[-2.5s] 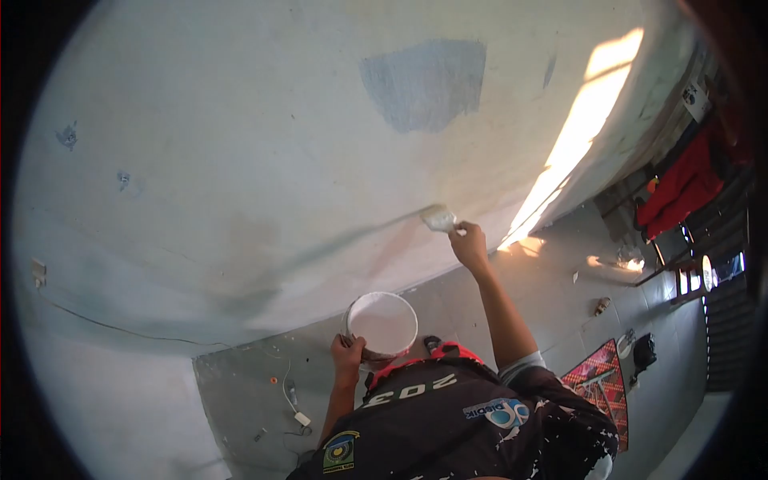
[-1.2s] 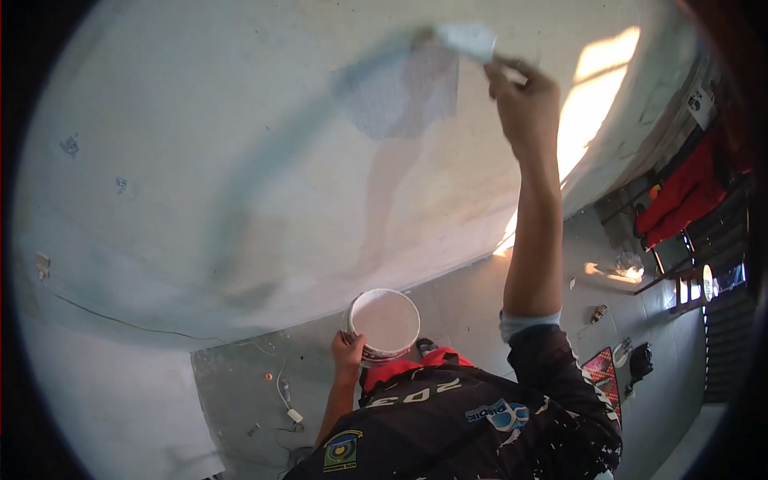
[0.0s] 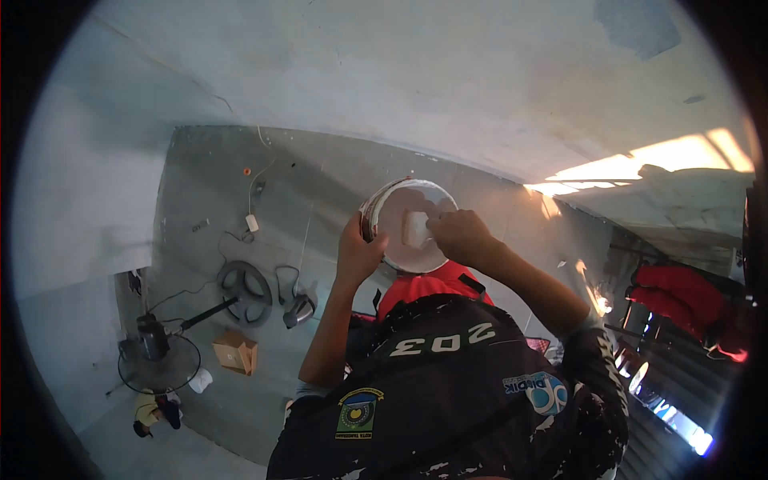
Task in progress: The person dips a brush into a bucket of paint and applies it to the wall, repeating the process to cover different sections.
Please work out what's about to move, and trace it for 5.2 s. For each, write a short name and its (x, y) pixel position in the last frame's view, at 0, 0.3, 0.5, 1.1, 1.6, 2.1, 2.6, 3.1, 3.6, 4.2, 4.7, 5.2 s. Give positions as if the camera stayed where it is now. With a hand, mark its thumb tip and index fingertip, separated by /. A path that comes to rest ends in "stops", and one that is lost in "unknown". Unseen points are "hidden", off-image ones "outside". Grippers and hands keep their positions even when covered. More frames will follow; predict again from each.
white paint bucket: (410, 226) (393, 255) (391, 265) (397, 266) (414, 242) (470, 172) (476, 147) (480, 141) (468, 144) (456, 148) (466, 153) (450, 157)
wide white paintbrush: (419, 228) (388, 249) (380, 254) (385, 254) (436, 240) (493, 199) (501, 163) (546, 125) (584, 91) (602, 83) (549, 107) (544, 115)
left hand: (382, 232)/(378, 218) (363, 265)/(356, 259) (361, 275)/(351, 271) (365, 273)/(356, 271) (385, 251)/(375, 248) (443, 174)/(435, 172) (450, 140)/(441, 139) (451, 137)/(442, 136) (444, 142)/(433, 142) (434, 148)/(424, 146) (441, 153)/(431, 149) (426, 158)/(416, 155)
right hand: (441, 236)/(438, 229) (407, 256)/(407, 255) (398, 261)/(397, 256) (399, 257)/(403, 258) (466, 246)/(466, 252) (521, 208)/(510, 220) (523, 180)/(515, 192) (559, 149)/(549, 156) (583, 113)/(578, 113) (602, 98)/(596, 103) (548, 119)/(541, 124) (545, 124)/(538, 128)

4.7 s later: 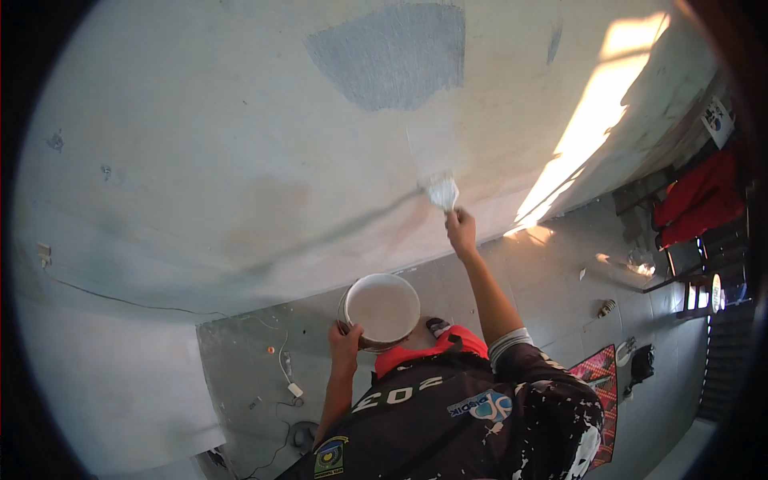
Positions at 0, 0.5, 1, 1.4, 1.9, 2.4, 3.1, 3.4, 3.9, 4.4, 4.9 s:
white paint bucket: (382, 310) (373, 318) (375, 322) (371, 331) (374, 332) (364, 343) (361, 351) (361, 348) (375, 326) (375, 329) (370, 331)
wide white paintbrush: (443, 192) (444, 204) (436, 191) (439, 230) (435, 174) (433, 234) (424, 218) (438, 245) (438, 119) (420, 217) (377, 122)
left hand: (359, 325)/(351, 326) (352, 333)/(344, 334) (354, 340)/(347, 339) (349, 349)/(341, 350) (353, 351)/(345, 351) (345, 362)/(338, 361) (345, 372)/(338, 372) (344, 367)/(338, 368) (353, 344)/(345, 346) stops
right hand: (448, 207)/(446, 215) (449, 212)/(446, 221) (445, 206)/(443, 212) (443, 237)/(442, 244) (445, 194)/(440, 202) (436, 240)/(435, 251) (428, 227)/(428, 236) (441, 250)/(440, 261) (457, 145)/(451, 163) (425, 227)/(423, 237) (392, 154)/(383, 171)

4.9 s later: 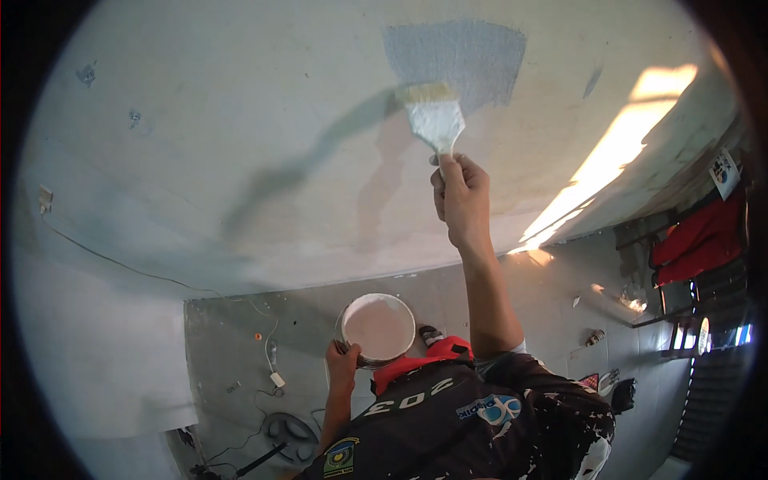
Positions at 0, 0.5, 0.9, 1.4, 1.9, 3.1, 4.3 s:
white paint bucket: (377, 328) (379, 341) (368, 371) (366, 411) (363, 423) (368, 431) (348, 399)
wide white paintbrush: (436, 121) (425, 242) (406, 315) (373, 400) (373, 425) (365, 413) (373, 404)
left hand: (357, 343)/(350, 344) (360, 358)/(353, 357) (349, 385)/(342, 380) (352, 424)/(347, 419) (350, 435)/(344, 430) (349, 440)/(345, 433) (330, 405)/(324, 399)
right hand: (444, 153)/(433, 168) (426, 249)/(425, 260) (429, 322)/(431, 336) (396, 399)/(397, 400) (386, 424)/(394, 418) (375, 420)/(371, 413) (400, 403)/(399, 411)

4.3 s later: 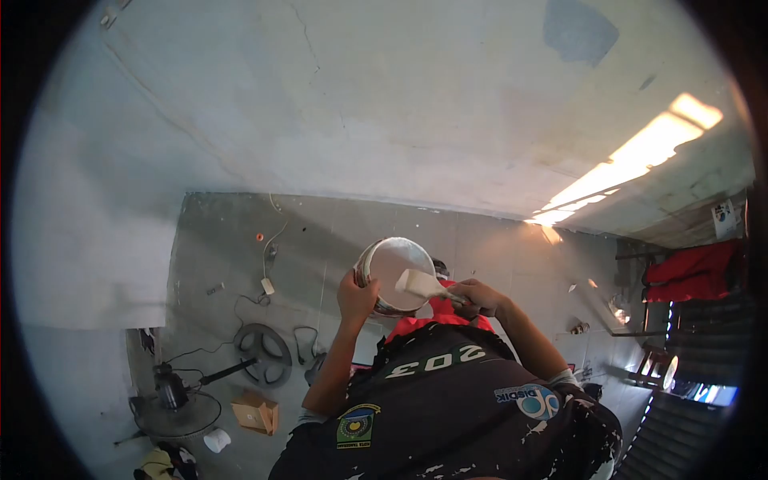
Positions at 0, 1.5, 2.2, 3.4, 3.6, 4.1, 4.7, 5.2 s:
white paint bucket: (395, 275) (424, 165) (404, 178) (413, 190) (412, 190) (419, 192) stops
wide white paintbrush: (421, 286) outside hidden outside hidden outside hidden outside
left hand: (374, 278)/(365, 274) (402, 163)/(392, 163) (384, 172)/(375, 172) (394, 184)/(385, 184) (395, 183)/(384, 183) (400, 186)/(389, 185) (401, 189)/(390, 189) (405, 186)/(395, 184)
right hand: (452, 287)/(448, 297) outside unknown

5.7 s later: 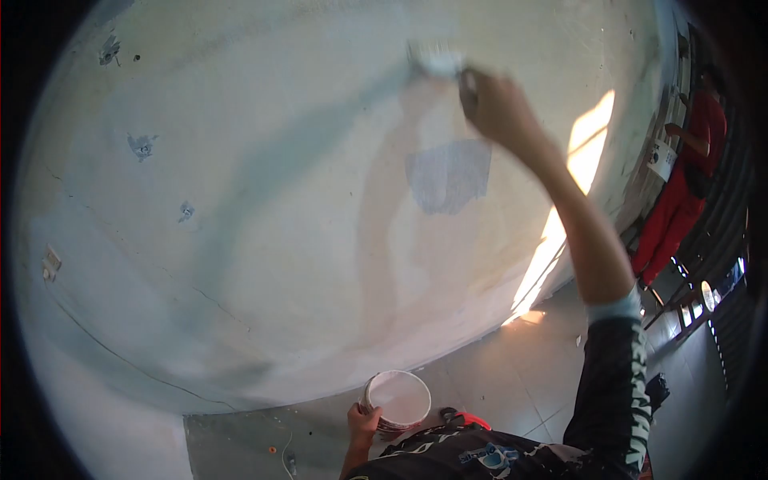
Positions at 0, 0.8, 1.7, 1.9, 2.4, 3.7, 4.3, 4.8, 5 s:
white paint bucket: (397, 402) (424, 392) (439, 435) (443, 455) (439, 455) (444, 438) (437, 446) (432, 442) (428, 443)
wide white paintbrush: (442, 62) hidden hidden (464, 94) outside hidden (359, 49) (313, 26) (295, 19)
left hand: (377, 406)/(369, 407) (405, 399)/(395, 401) (428, 449)/(415, 448) (435, 469)/(424, 470) (431, 470)/(420, 473) (435, 453)/(425, 453) (430, 460)/(416, 461) (423, 456)/(411, 458) (420, 456)/(407, 458)
right hand: (466, 84)/(465, 76) outside outside (487, 113)/(486, 116) outside outside (377, 17)/(387, 15) outside (309, 47)/(307, 39)

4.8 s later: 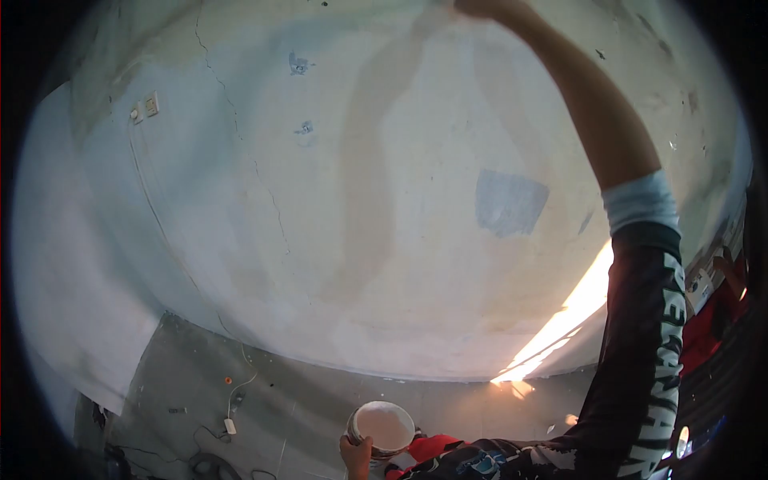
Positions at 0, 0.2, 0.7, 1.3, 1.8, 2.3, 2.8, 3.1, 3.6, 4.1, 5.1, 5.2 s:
white paint bucket: (383, 428) (379, 428) (365, 443) (351, 396) (325, 397) (300, 425) (317, 420) (365, 436) (442, 456) (481, 458) (492, 460) (492, 460)
wide white paintbrush: (459, 55) (451, 45) (435, 65) (385, 11) (366, 38) (343, 32) (376, 337) (421, 416) (486, 441) (461, 458) (468, 460) (470, 461)
left hand: (369, 436)/(356, 434) (365, 435)/(352, 432) (350, 448)/(339, 446) (334, 404)/(326, 401) (307, 402)/(303, 397) (286, 425)/(279, 421) (299, 423)/(293, 414) (342, 439)/(333, 431) (419, 457)/(410, 455) (461, 459)/(453, 457) (474, 458)/(471, 445) (473, 457)/(469, 444)
right hand: outside (453, 67)/(453, 61) (450, 42)/(458, 47) (387, 30)/(392, 27) (372, 14)/(389, 14) (350, 46)/(359, 40) (405, 353)/(403, 348) (447, 425)/(444, 429) (510, 441)/(502, 434) (476, 462)/(473, 463) (482, 459)/(481, 458) (484, 458)/(483, 457)

